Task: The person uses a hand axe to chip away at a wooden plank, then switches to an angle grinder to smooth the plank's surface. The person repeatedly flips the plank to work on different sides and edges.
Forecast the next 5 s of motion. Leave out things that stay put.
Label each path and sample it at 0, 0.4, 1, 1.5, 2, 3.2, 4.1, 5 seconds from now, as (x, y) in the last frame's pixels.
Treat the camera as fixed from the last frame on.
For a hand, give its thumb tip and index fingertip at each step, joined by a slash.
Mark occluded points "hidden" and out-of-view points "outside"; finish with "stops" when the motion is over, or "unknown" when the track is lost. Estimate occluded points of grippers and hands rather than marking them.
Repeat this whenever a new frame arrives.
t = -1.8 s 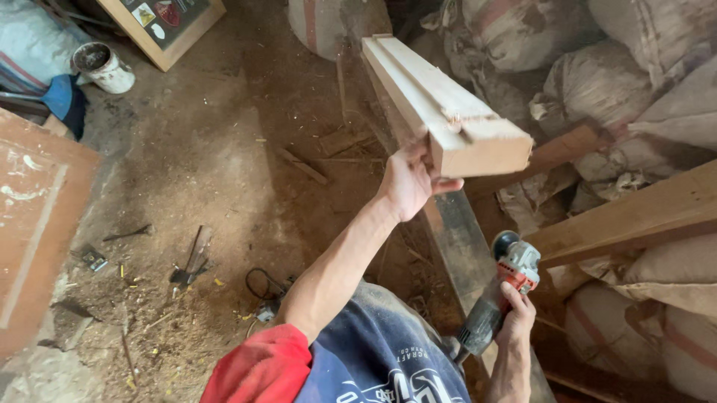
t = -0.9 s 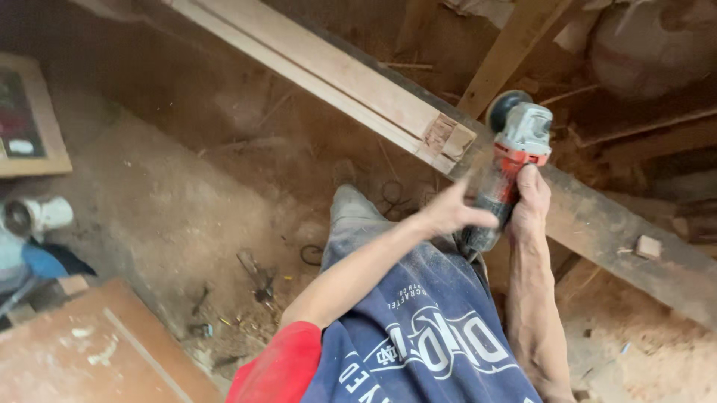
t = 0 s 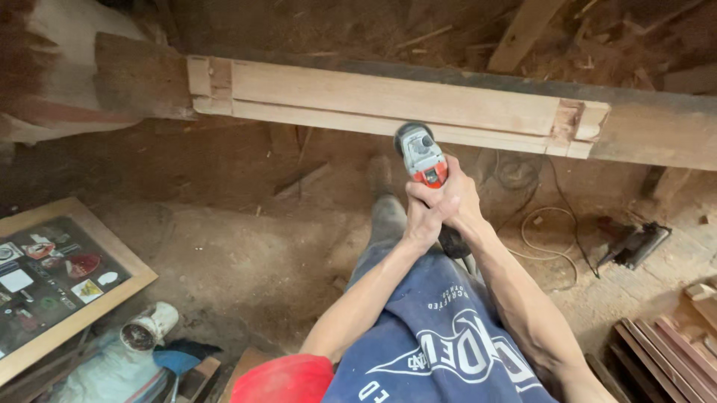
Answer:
red and grey angle grinder: (431, 179) (507, 191) (553, 195) (591, 201) (567, 199) (562, 200) (552, 200) (463, 182)
left hand: (455, 199)/(439, 172) (526, 211)/(510, 182) (578, 215)/(561, 187) (619, 220)/(599, 199) (588, 218)/(570, 195) (591, 215)/(579, 192) (576, 222)/(562, 195) (484, 197)/(475, 177)
right hand: (411, 187)/(440, 161) (483, 191)/(511, 177) (530, 195)/(551, 180) (568, 199)/(572, 192) (544, 198)/(551, 188) unknown

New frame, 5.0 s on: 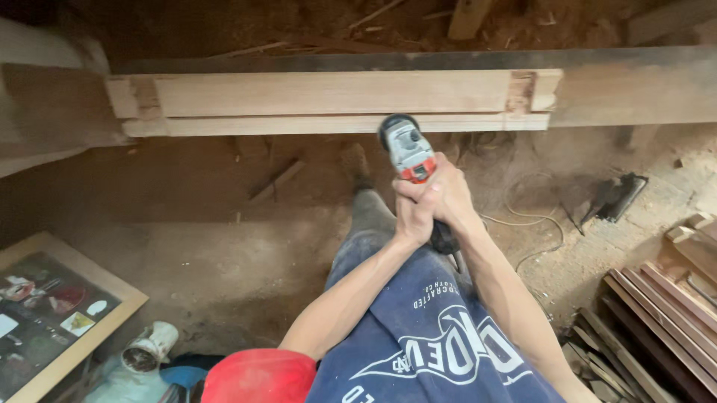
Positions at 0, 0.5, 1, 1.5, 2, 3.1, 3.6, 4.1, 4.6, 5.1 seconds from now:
red and grey angle grinder: (417, 174) (386, 173) (488, 184) (365, 178) (194, 166) (426, 178) (263, 168) (126, 165) (160, 167) (169, 172)
left hand: (436, 188)/(430, 167) (403, 187)/(402, 167) (506, 205)/(486, 182) (375, 195)/(378, 176) (201, 177)/(211, 156) (433, 198)/(435, 174) (266, 181)/(279, 164) (125, 177)/(144, 153) (151, 182)/(177, 160) (169, 185)/(192, 168)
right hand: (398, 185)/(427, 169) (366, 187)/(398, 167) (464, 182)/(480, 175) (342, 186)/(370, 169) (177, 183)/(219, 157) (403, 181)/(413, 169) (242, 179)/(283, 162) (103, 183)/(154, 160) (142, 183)/(193, 162) (140, 186)/(192, 166)

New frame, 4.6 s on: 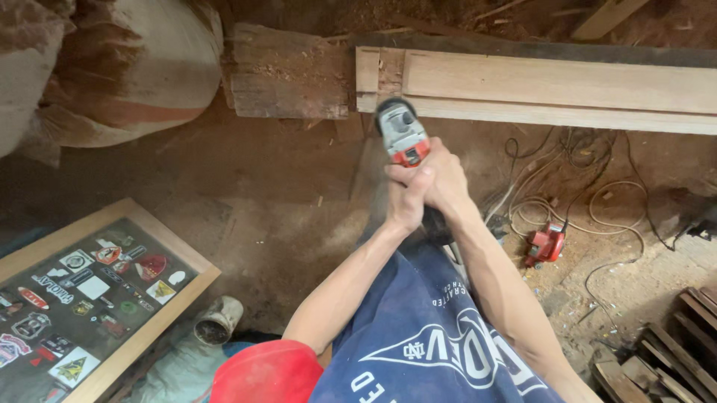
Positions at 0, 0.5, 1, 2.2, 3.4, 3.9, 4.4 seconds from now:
red and grey angle grinder: (411, 157) (421, 163) (440, 168) (403, 159) (465, 156) (614, 176) (696, 184)
left hand: (427, 173)/(427, 151) (441, 177)/(435, 160) (461, 184)/(454, 164) (424, 177)/(418, 152) (486, 170)/(480, 148) (653, 191)/(630, 167) outside/(691, 189)
right hand: (391, 171)/(427, 154) (398, 175)/(432, 158) (418, 174)/(451, 163) (380, 171)/(418, 156) (442, 165)/(476, 152) (585, 179)/(607, 172) (672, 182)/(670, 176)

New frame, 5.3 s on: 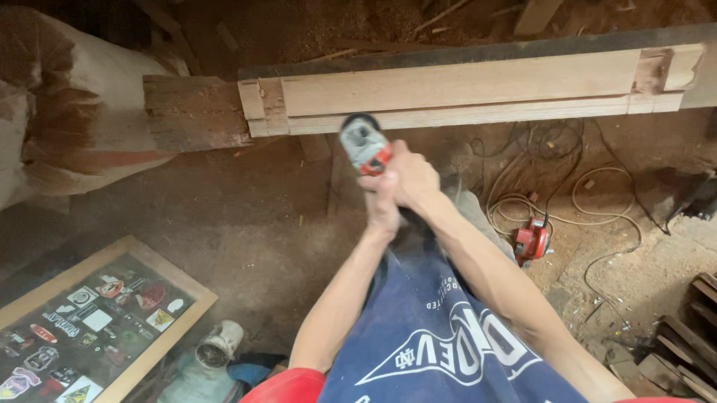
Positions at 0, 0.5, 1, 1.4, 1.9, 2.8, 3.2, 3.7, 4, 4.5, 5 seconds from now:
red and grey angle grinder: (375, 166) (551, 173) (684, 172) (584, 162) (313, 154) (567, 165) (653, 164) (629, 174) (497, 167) (427, 159) (581, 167)
left hand: (392, 177)/(388, 155) (578, 187)/(566, 165) outside/(678, 169) (613, 176)/(587, 159) (327, 157)/(327, 141) (600, 182)/(586, 157) (692, 182)/(673, 163) (664, 190)/(642, 171) (521, 179)/(514, 161) (446, 169)/(442, 152) (612, 178)/(581, 162)
right hand: (361, 184)/(398, 156) (524, 175)/(548, 165) (662, 165)/(670, 162) (556, 167)/(572, 159) (295, 175)/(329, 137) (544, 176)/(572, 161) (628, 170)/(655, 156) (599, 177)/(623, 166) (477, 181)/(508, 163) (412, 178)/(444, 151) (557, 169)/(566, 167)

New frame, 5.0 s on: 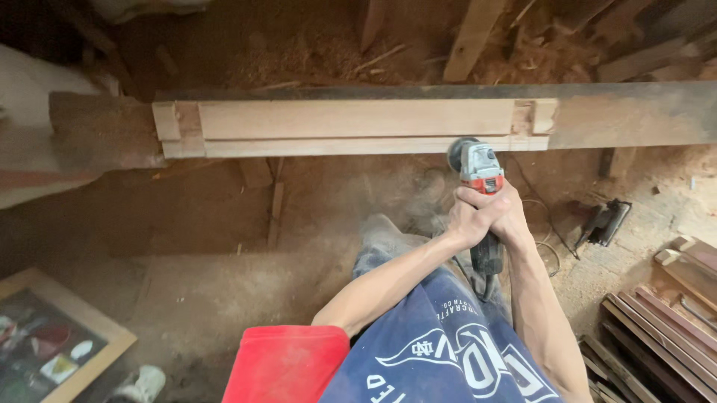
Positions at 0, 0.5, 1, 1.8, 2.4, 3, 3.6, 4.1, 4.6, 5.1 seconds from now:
pale grooved wooden plank: (358, 127) (358, 127) (265, 128) (282, 243) (241, 278) (275, 285) (288, 258) (298, 230) (307, 194) (307, 194)
red and grey angle grinder: (483, 193) (539, 168) (554, 136) (430, 136) (438, 162) (440, 162) (437, 149) (482, 140) (591, 202) (523, 223)
left hand: (505, 202)/(484, 189) (573, 198)/(553, 155) (440, 103)/(382, 149) (397, 243)/(388, 224) (293, 308)/(276, 270) (320, 291)/(320, 237) (415, 248)/(365, 264) (424, 219)/(402, 210) (524, 249)/(496, 222) (533, 310)/(498, 257)
right hand: (462, 195)/(472, 193) (559, 168)/(539, 152) (561, 137)/(538, 128) (441, 168)/(444, 126) (451, 188)/(452, 150) (452, 186)/(455, 147) (449, 174)/(454, 135) (476, 165)/(488, 127) (611, 206)/(575, 186) (527, 226)/(520, 223)

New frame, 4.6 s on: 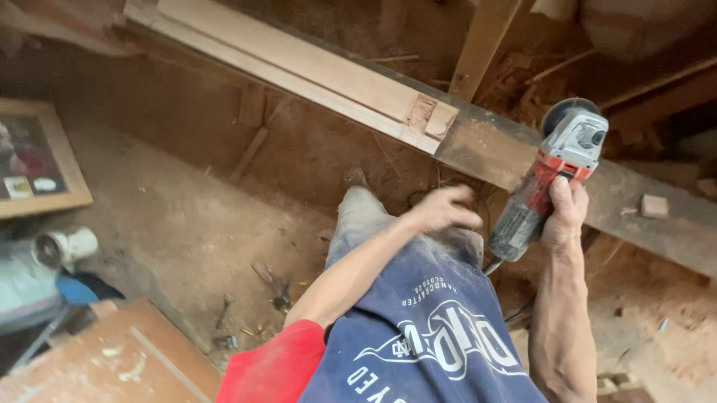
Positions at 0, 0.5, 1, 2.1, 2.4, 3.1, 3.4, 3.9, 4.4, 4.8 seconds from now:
red and grey angle grinder: (549, 179) (486, 187) (366, 176) (451, 204) (411, 186) (437, 196) (461, 211) (347, 149) (366, 160) (407, 188)
left hand: (478, 222)/(467, 197) (457, 263)/(451, 216) (370, 196)/(378, 174) (459, 218)/(466, 210) (421, 201)/(426, 190) (449, 210)/(454, 194) (468, 225)/(469, 218) (355, 160)/(363, 154) (372, 172)/(383, 165) (422, 204)/(419, 197)
right hand: (562, 180)/(544, 166) (487, 185)/(484, 188) (343, 176)/(383, 173) (430, 194)/(454, 201) (389, 186)/(422, 186) (416, 195)/(447, 195) (440, 197)/(462, 207) (323, 149)/(364, 147) (341, 156)/(375, 159) (390, 170)/(399, 172)

